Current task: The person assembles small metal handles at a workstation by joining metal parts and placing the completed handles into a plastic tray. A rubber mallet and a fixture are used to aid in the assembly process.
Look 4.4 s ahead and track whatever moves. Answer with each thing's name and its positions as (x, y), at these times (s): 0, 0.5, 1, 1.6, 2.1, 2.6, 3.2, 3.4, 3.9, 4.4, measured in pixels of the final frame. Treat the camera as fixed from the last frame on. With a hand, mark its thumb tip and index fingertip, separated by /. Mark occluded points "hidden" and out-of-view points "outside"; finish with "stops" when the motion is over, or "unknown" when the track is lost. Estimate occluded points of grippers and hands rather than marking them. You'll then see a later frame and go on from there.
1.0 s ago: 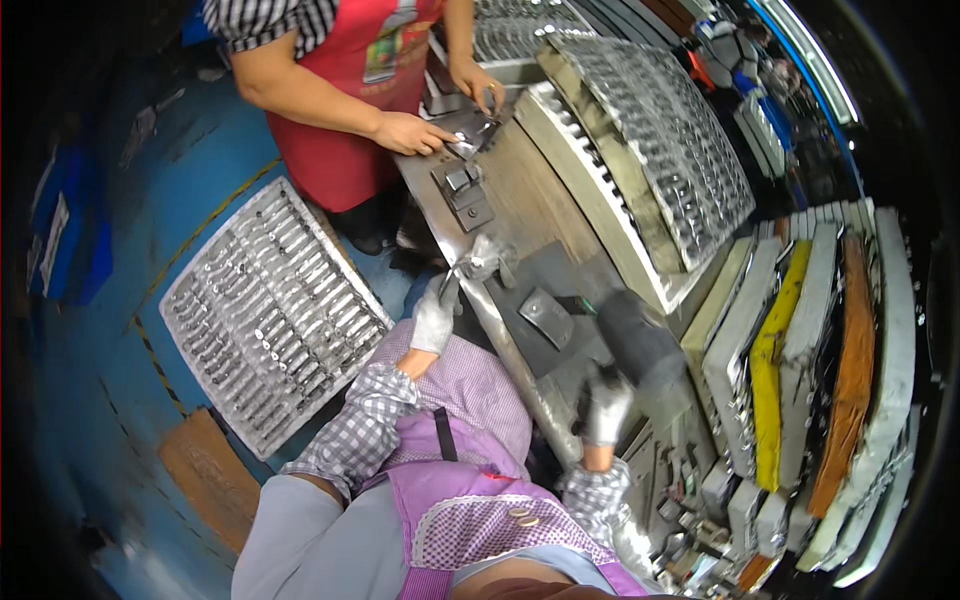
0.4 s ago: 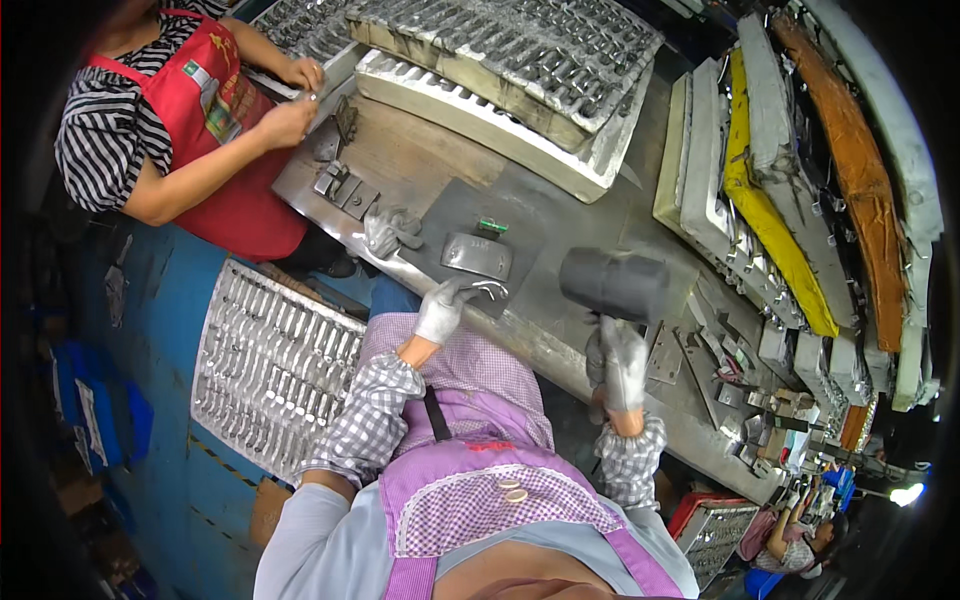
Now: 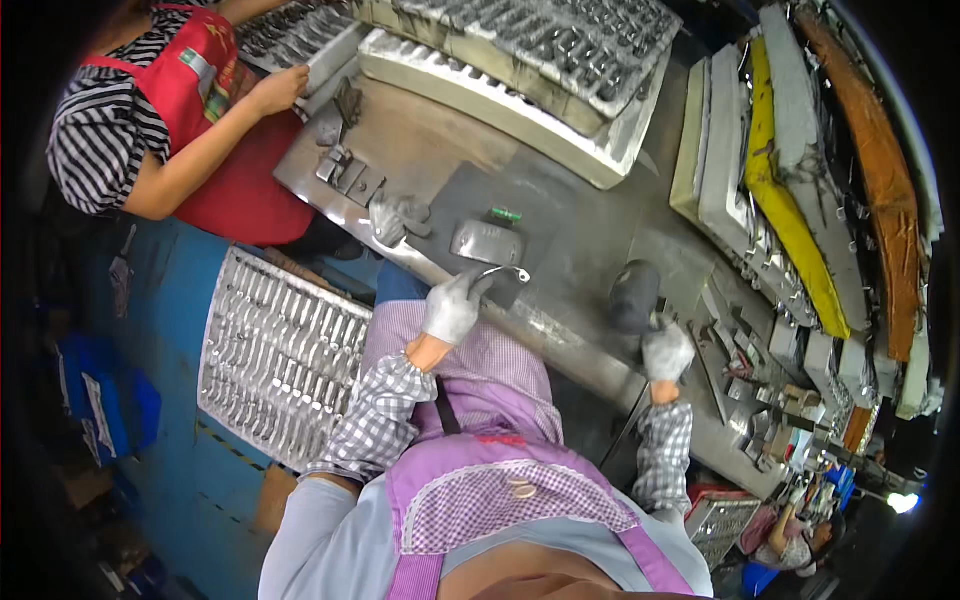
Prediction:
curved metal handle: (506, 270) (495, 213) (513, 206) (503, 211) (395, 377) (312, 418) (257, 444) (257, 444) (268, 447) (273, 431)
curved metal handle: hidden hidden hidden hidden hidden hidden (287, 383) (361, 382) (402, 381) (401, 384)
left hand: (481, 293)/(483, 284) (471, 239)/(456, 236) (473, 237)/(456, 238) (472, 240)/(452, 238) (403, 333)/(404, 327) (280, 450)/(275, 451) (300, 375)/(299, 371) (351, 390)/(355, 379) (296, 444)/(282, 437) (290, 441)/(286, 438)
right hand: (640, 326)/(649, 315) (512, 249)/(515, 239) (523, 251)/(527, 241) (512, 258)/(523, 236) (458, 344)/(446, 341) (473, 345)/(467, 337) (449, 346)/(445, 340) (380, 385)/(365, 365) (404, 384)/(407, 375) (405, 388)/(407, 377)

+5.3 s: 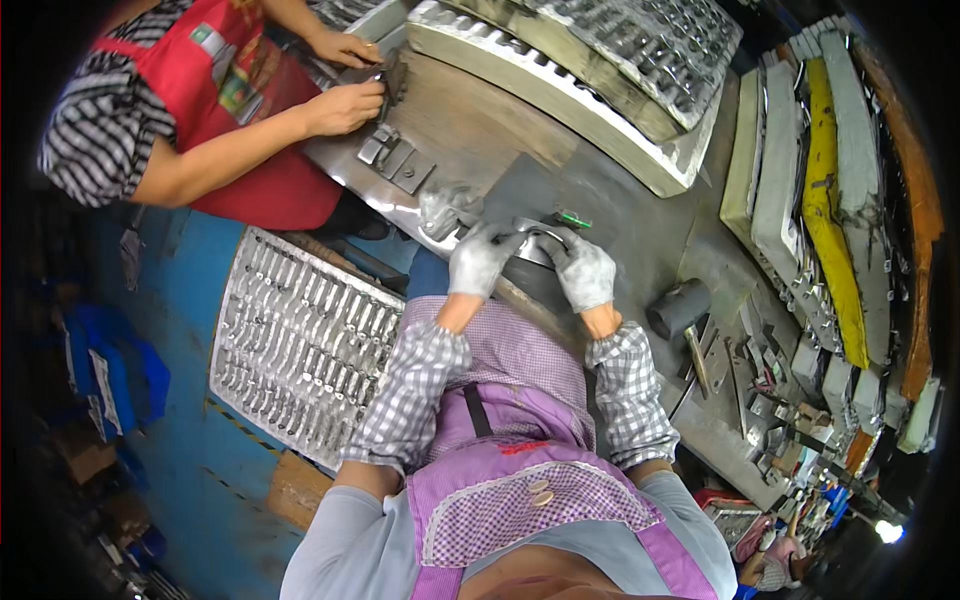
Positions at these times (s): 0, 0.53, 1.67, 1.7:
curved metal handle: (537, 228) (556, 224) (286, 359) (277, 354)
left hand: (519, 247)/(513, 234) (531, 233)/(507, 236) (314, 349)/(313, 353) (291, 352)/(291, 355)
right hand: (552, 240)/(554, 234) (581, 253)/(587, 243) (506, 333)/(500, 322) (510, 334)/(506, 323)

